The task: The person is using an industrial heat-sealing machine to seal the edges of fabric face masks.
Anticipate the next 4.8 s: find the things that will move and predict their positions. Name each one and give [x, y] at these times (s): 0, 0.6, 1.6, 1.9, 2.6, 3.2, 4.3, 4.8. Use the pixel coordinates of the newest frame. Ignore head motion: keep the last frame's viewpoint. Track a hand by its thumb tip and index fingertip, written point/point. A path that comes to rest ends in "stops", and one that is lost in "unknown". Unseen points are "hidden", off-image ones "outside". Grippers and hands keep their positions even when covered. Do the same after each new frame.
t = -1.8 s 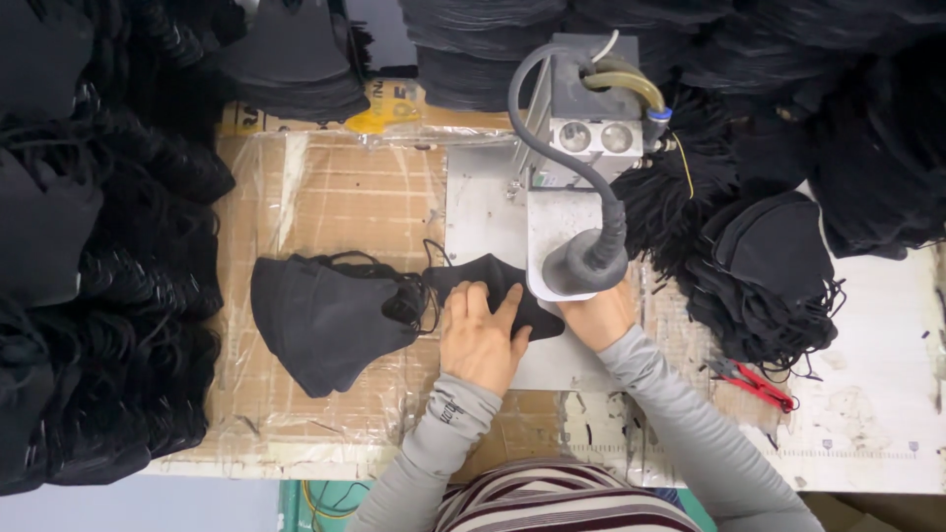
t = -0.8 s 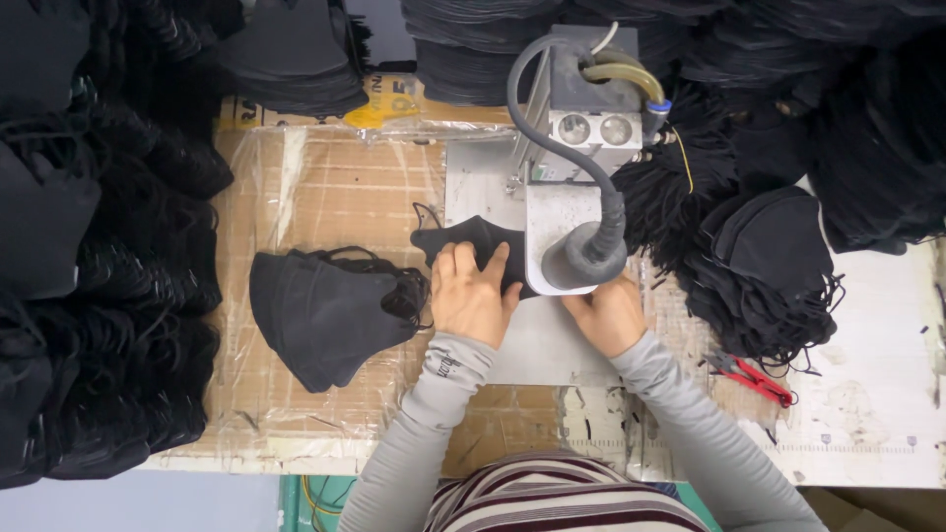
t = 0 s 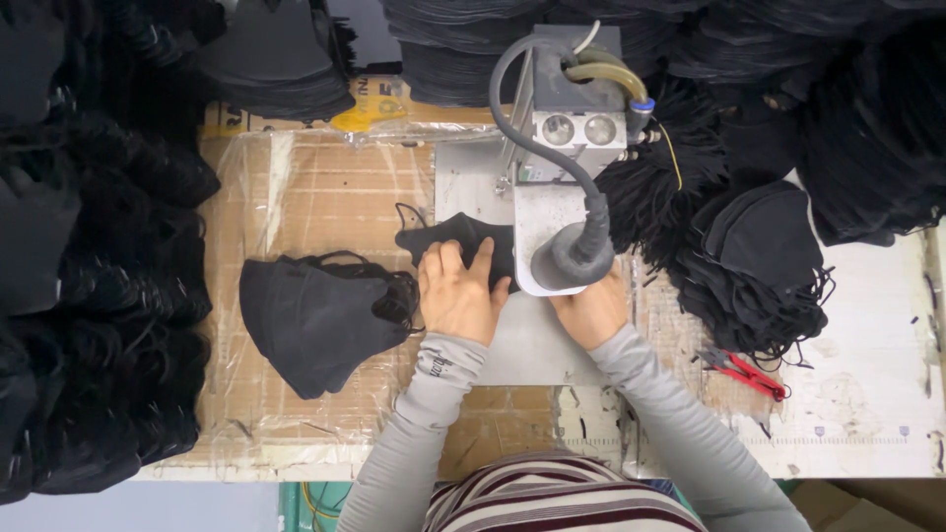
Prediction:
black fabric face mask: [470, 248] [337, 305] [318, 321] stops
black fabric face mask: [769, 236] [775, 230] [571, 360] [566, 383] [595, 388] [510, 317] [490, 299] [486, 298]
left hand: [507, 284]/[489, 239] [341, 334]/[307, 291] [536, 365]/[534, 327] [529, 386]/[528, 342] [578, 427]/[567, 392] [535, 346]/[517, 300] [526, 332]/[511, 276] [527, 328]/[507, 274]
right hand: [549, 284]/[551, 262] [758, 282]/[777, 253] [758, 473]/[747, 474] [689, 426]/[690, 389] [594, 421]/[605, 402] [628, 171]/[629, 165] [551, 282]/[552, 266] [547, 280]/[548, 262]

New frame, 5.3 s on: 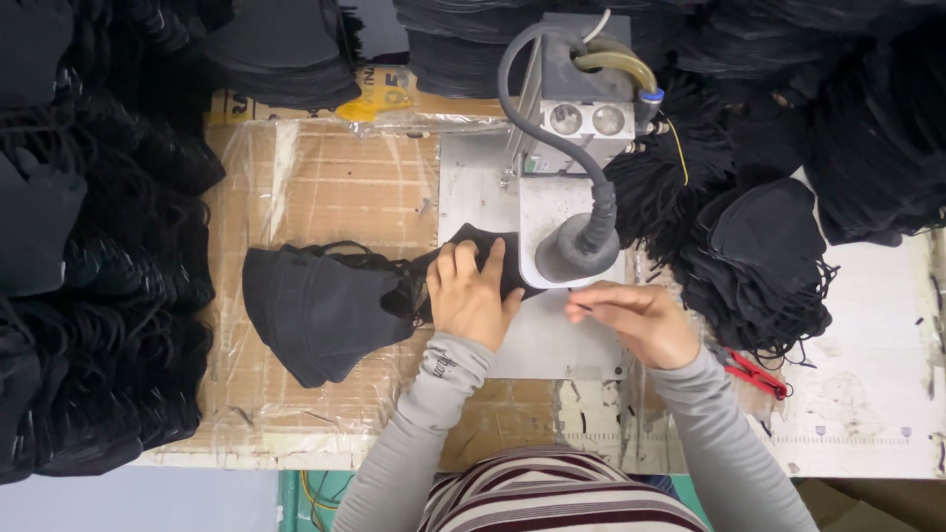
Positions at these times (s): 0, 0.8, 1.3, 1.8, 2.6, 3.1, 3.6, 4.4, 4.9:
black fabric face mask: [485, 260] [480, 256] [479, 255] [478, 254] [357, 295] [327, 309] stops
black fabric face mask: [772, 233] [772, 233] [772, 233] [772, 233] [783, 224] [604, 363] [545, 327] [498, 290] [497, 289]
left hand: [520, 295]/[499, 241] [517, 290]/[497, 236] [515, 289]/[495, 235] [514, 287]/[494, 233] [359, 321]/[357, 272] [585, 413]/[568, 363] [529, 366]/[528, 333] [538, 328]/[521, 271] [533, 323]/[516, 267]
right hand: [597, 312]/[579, 298] [568, 284]/[568, 269] [572, 279]/[565, 254] [571, 280]/[567, 262] [771, 265]/[787, 247] [636, 374]/[652, 350] [618, 183]/[619, 173] [554, 276]/[557, 258] [564, 282]/[565, 263]

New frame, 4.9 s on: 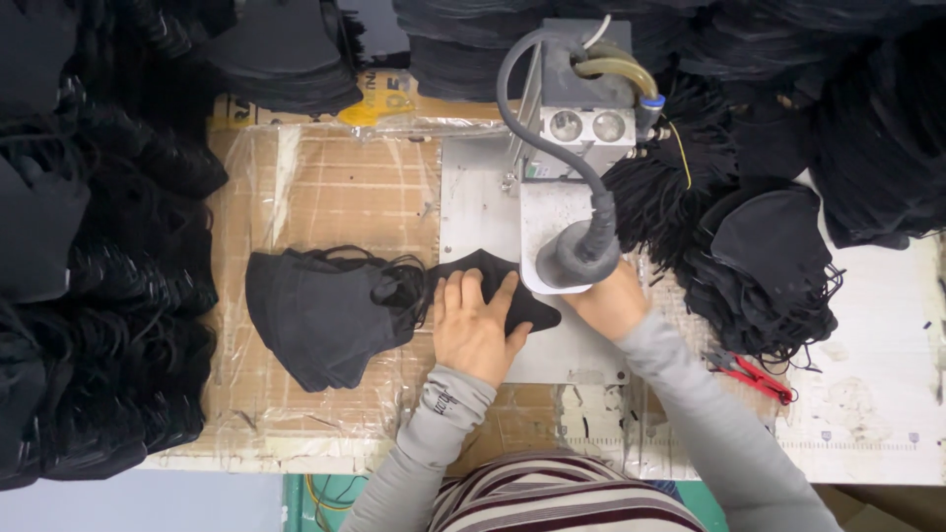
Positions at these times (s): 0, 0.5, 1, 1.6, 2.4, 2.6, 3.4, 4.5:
black fabric face mask: [491, 293] [478, 255] [477, 254] [476, 253] [326, 293] [331, 288] [318, 310] [318, 310]
black fabric face mask: [772, 239] [772, 239] [772, 239] [772, 239] [772, 239] [797, 214] [627, 354] [499, 300]
left hand: [527, 326]/[510, 271] [517, 292]/[495, 238] [516, 290]/[492, 236] [516, 287]/[491, 233] [388, 360]/[332, 294] [354, 348]/[308, 285] [584, 388]/[579, 361] [532, 336]/[523, 279]
right hand: [559, 285]/[560, 266] [565, 288]/[566, 268] [550, 279]/[555, 258] [551, 275]/[554, 258] [838, 249]/[844, 245] [765, 251]/[802, 214] [623, 379]/[637, 364] [570, 290]/[569, 275]

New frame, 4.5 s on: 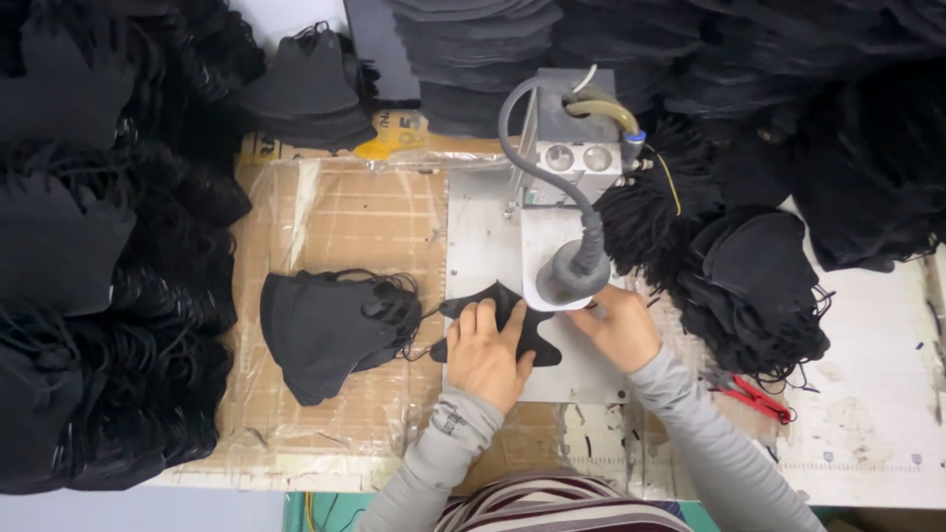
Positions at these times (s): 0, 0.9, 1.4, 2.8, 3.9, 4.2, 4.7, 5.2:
black fabric face mask: [498, 322] [496, 310] [484, 287] [480, 283] [308, 329] [323, 338] stops
black fabric face mask: [758, 259] [758, 259] [758, 259] [758, 259] [758, 245] [737, 348] [587, 369] [550, 350]
left hand: [531, 358]/[521, 303] [532, 347]/[515, 293] [525, 322]/[503, 270] [521, 318]/[499, 265] [320, 358]/[284, 317] [488, 395]/[473, 363] [589, 404]/[580, 384] [517, 403]/[524, 387]
right hand: [567, 314]/[566, 299] [560, 308]/[562, 287] [568, 312]/[569, 298] [556, 302]/[557, 282] [750, 289]/[768, 279] [695, 350]/[698, 346] [604, 396]/[607, 386] [622, 345]/[617, 334]

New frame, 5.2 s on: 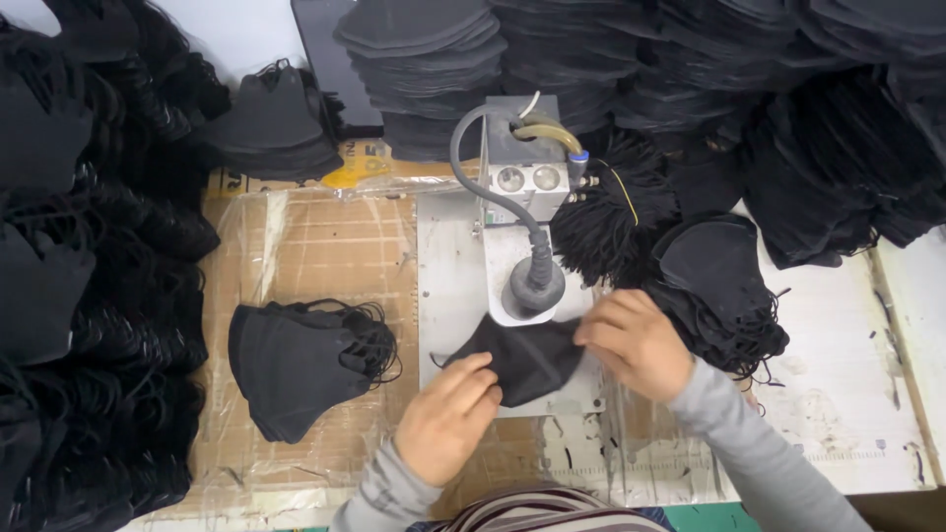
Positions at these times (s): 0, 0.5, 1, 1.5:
black fabric face mask: [520, 356] [480, 350] [475, 340] [471, 332]
black elastic ear loop: hidden [609, 252] [584, 264] hidden
left hand: [492, 411]/[498, 394] [508, 370]/[496, 338] [508, 368]/[495, 322] [508, 361]/[490, 312]
right hand: [592, 348]/[585, 337] [581, 252]/[580, 244] [583, 255]/[582, 249] [533, 318]/[533, 299]

